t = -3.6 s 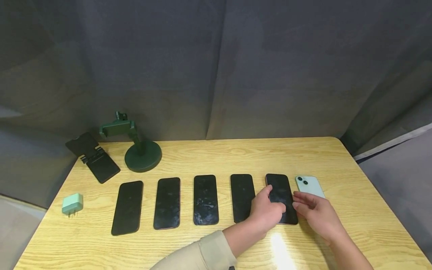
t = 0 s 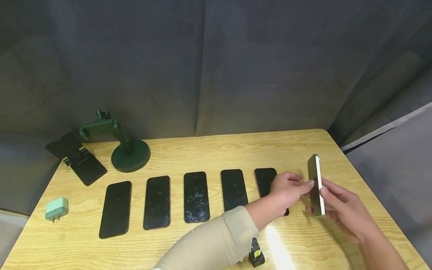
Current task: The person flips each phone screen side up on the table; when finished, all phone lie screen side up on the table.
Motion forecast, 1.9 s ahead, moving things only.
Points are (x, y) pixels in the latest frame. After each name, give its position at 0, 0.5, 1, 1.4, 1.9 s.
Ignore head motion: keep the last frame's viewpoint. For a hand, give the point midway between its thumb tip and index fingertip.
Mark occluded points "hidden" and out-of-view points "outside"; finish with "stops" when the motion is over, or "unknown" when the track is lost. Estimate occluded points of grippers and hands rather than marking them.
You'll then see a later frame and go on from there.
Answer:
light green smartphone: (316, 185) (314, 188) (313, 191) (310, 192) (307, 191)
left hand: (313, 180) (310, 181) (306, 186) (308, 188) unknown
right hand: (320, 181) (330, 183) (326, 184) (325, 184) unknown

